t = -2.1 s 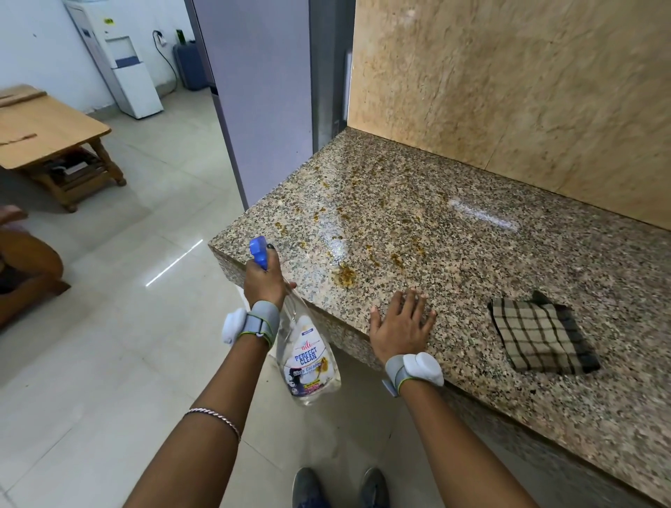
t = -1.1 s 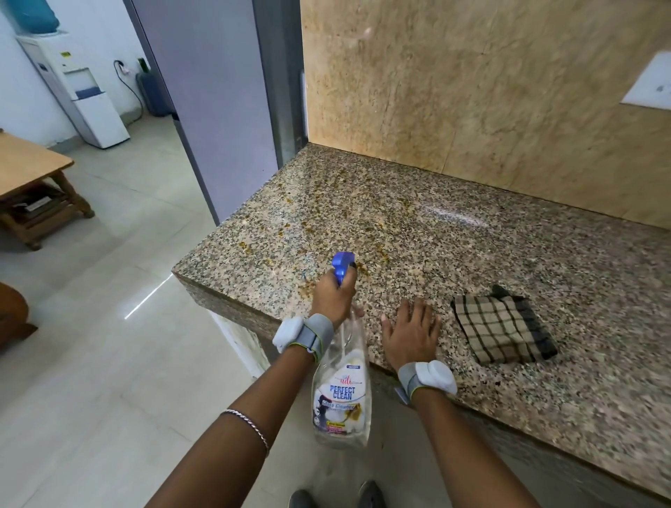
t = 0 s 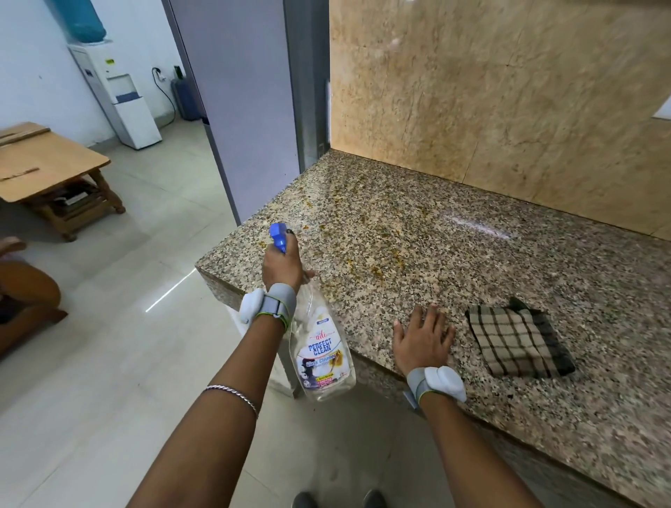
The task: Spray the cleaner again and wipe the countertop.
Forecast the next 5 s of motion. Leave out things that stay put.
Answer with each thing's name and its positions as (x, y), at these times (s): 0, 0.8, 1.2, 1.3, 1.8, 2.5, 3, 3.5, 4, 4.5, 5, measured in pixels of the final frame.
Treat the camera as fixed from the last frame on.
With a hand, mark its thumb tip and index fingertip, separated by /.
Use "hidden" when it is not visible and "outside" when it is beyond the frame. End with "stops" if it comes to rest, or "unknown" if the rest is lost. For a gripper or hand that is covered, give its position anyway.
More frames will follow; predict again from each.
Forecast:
clear spray bottle with blue nozzle: (312, 325) (386, 267) (561, 258) (620, 284) (653, 328) outside stops
checkered cloth: (518, 339) (518, 339) (518, 339) (518, 339) (519, 334) (364, 299) (341, 275) (373, 295) (389, 281) (408, 281) (339, 259)
left hand: (290, 228)/(294, 253) (399, 170)/(399, 180) (587, 222)/(576, 213) (581, 255)/(569, 247) (549, 349)/(546, 321) (388, 314)/(380, 291) (363, 290)/(355, 269) (395, 315)/(395, 291) (419, 299)/(415, 277) (435, 302)/(431, 278) (359, 272)/(356, 252)
right hand: (398, 325)/(420, 310) (407, 271)/(405, 266) (571, 289)/(599, 287) (613, 304)/(645, 308) (618, 378)/(644, 392) (416, 305)/(427, 299) (404, 312)/(421, 298) (434, 306)/(454, 296) (465, 303)/(488, 292) (467, 301)/(488, 289) (402, 279)/(421, 265)

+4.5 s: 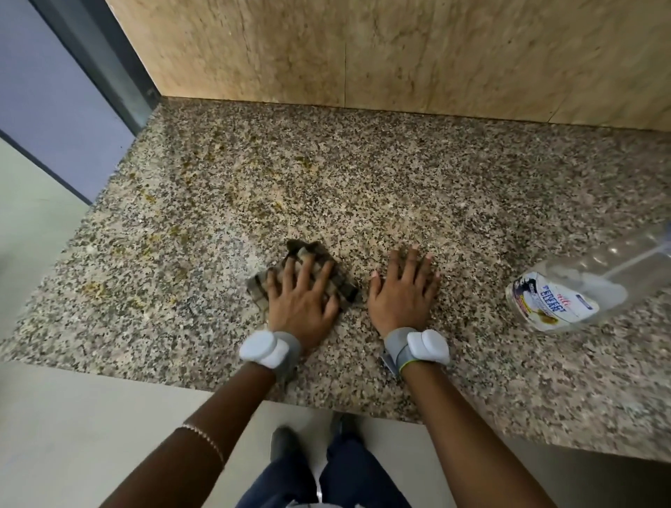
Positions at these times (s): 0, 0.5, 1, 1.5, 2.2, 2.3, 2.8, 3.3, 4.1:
checkered cloth: (302, 277) (208, 275) (115, 300) (108, 298) (91, 233) (99, 227) (147, 202) (145, 197) (130, 237)
left hand: (339, 295)/(330, 260) (240, 283)/(231, 254) (149, 298)/(145, 268) (145, 301)/(150, 267) (120, 229)/(102, 209) (152, 223)/(137, 201) (180, 208)/(171, 185) (183, 210)/(176, 186) (171, 242)/(165, 215)
right hand: (377, 274)/(398, 249) (295, 275)/(314, 246) (258, 288)/(276, 263) (199, 290)/(222, 261) stops

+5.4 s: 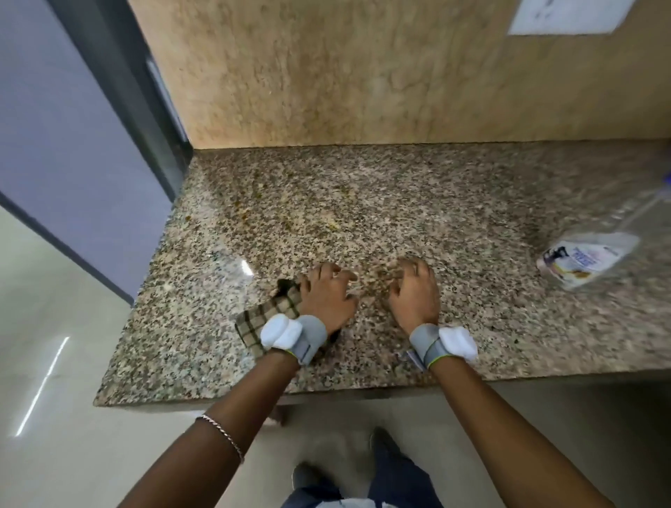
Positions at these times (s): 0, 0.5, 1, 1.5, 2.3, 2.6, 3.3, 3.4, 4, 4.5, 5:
clear spray bottle with blue nozzle: (613, 236) (645, 216) (573, 202) (540, 202) (482, 174) (365, 203) (181, 303) (179, 302) (215, 299) (268, 315) (293, 283)
left hand: (352, 293)/(352, 275) (525, 245)/(537, 235) (558, 214)/(555, 199) (513, 219)/(506, 207) (468, 130)/(444, 126) (329, 126)/(305, 139) (111, 193)/(147, 221) (114, 199)/(147, 229) (189, 199)/(204, 229) (264, 207)/(273, 240) (264, 183)/(277, 215)
right hand: (398, 280)/(404, 262) (563, 254)/(616, 247) (545, 245)/(576, 229) (518, 250)/(563, 216) (438, 246)/(481, 193) (352, 268)/(388, 209) (252, 294)/(267, 276) (261, 304)/(273, 286) (265, 299)/(276, 290) (334, 267)/(347, 254) (350, 275)/(369, 259)

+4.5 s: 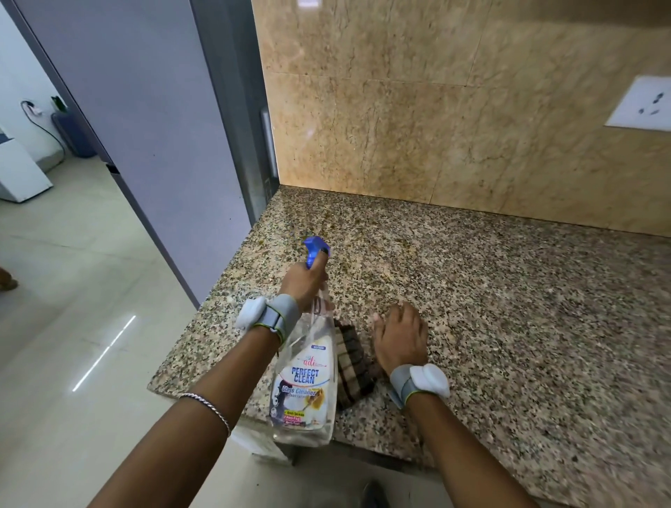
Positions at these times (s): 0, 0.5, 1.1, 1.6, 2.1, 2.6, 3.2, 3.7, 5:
clear spray bottle with blue nozzle: (309, 351) (331, 327) (325, 286) (348, 300) (362, 290) (344, 284) (531, 288) (619, 336) (633, 381)
checkered cloth: (346, 367) (346, 367) (346, 367) (346, 367) (346, 367) (346, 367) (346, 367) (346, 367) (308, 314)
left hand: (328, 250)/(329, 281) (333, 228)/(338, 258) (322, 199)/(325, 228) (361, 210)/(364, 239) (380, 196)/(380, 227) (344, 192)/(352, 223) (603, 225)/(582, 231) (612, 285)/(590, 282) (333, 322)/(324, 301)
right hand: (380, 318)/(396, 308) (394, 330)/(417, 318) (393, 333)/(413, 325) (395, 330)/(413, 325) (395, 329)/(411, 325) (398, 323)/(412, 320) (521, 317)/(556, 305) (583, 353)/(634, 359) (365, 319)/(373, 303)

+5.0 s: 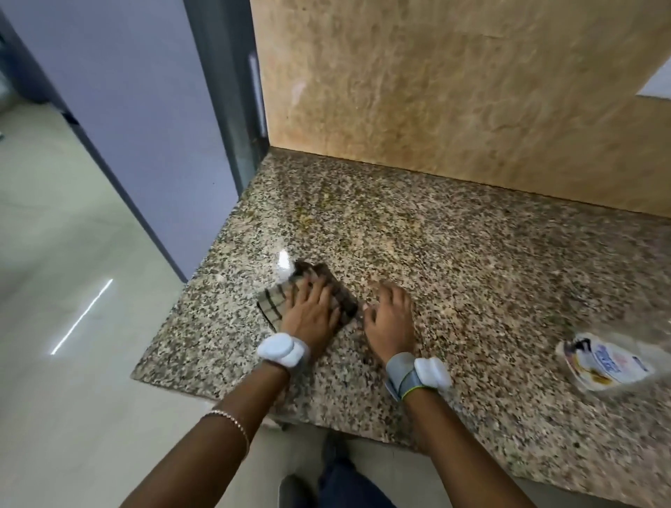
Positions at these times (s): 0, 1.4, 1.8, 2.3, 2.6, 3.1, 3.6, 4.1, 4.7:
checkered cloth: (306, 295) (274, 227) (304, 213) (369, 253) (330, 254) (395, 258) (400, 243) (304, 223) (351, 217)
left hand: (334, 305)/(324, 280) (296, 240)/(298, 219) (322, 233)/(322, 212) (391, 273)/(389, 247) (358, 267)/(353, 242) (414, 280)/(418, 256) (420, 257)/(417, 233) (330, 232)/(319, 213) (372, 229)/(369, 212)
right hand: (368, 302)/(376, 284) (292, 282)/(309, 259) (308, 280)/(323, 266) (426, 292)/(442, 286) (431, 296)/(450, 287) (431, 294)/(447, 288) (432, 294)/(447, 288) (393, 258)/(413, 248) (388, 254)/(409, 245)

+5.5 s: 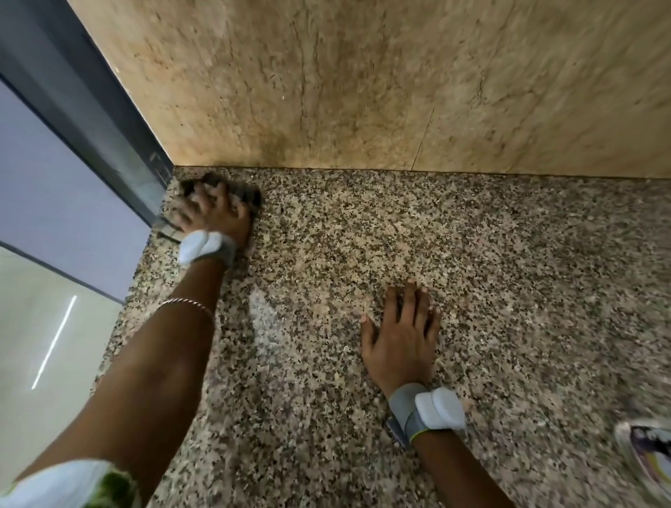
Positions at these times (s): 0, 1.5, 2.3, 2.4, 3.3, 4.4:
checkered cloth: (210, 206) (346, 304) (175, 344) (133, 405) (128, 411) (178, 397)
left hand: (238, 196)/(215, 181) (362, 319)/(354, 281) (216, 355)/(200, 319) (180, 410)/(166, 367) (172, 417)/(165, 367) (221, 417)/(217, 365)
right hand: (368, 315)/(394, 292) (458, 354)/(491, 333) (371, 419)/(400, 386) (329, 448)/(358, 410) (242, 461)/(269, 408) (274, 388)/(295, 345)

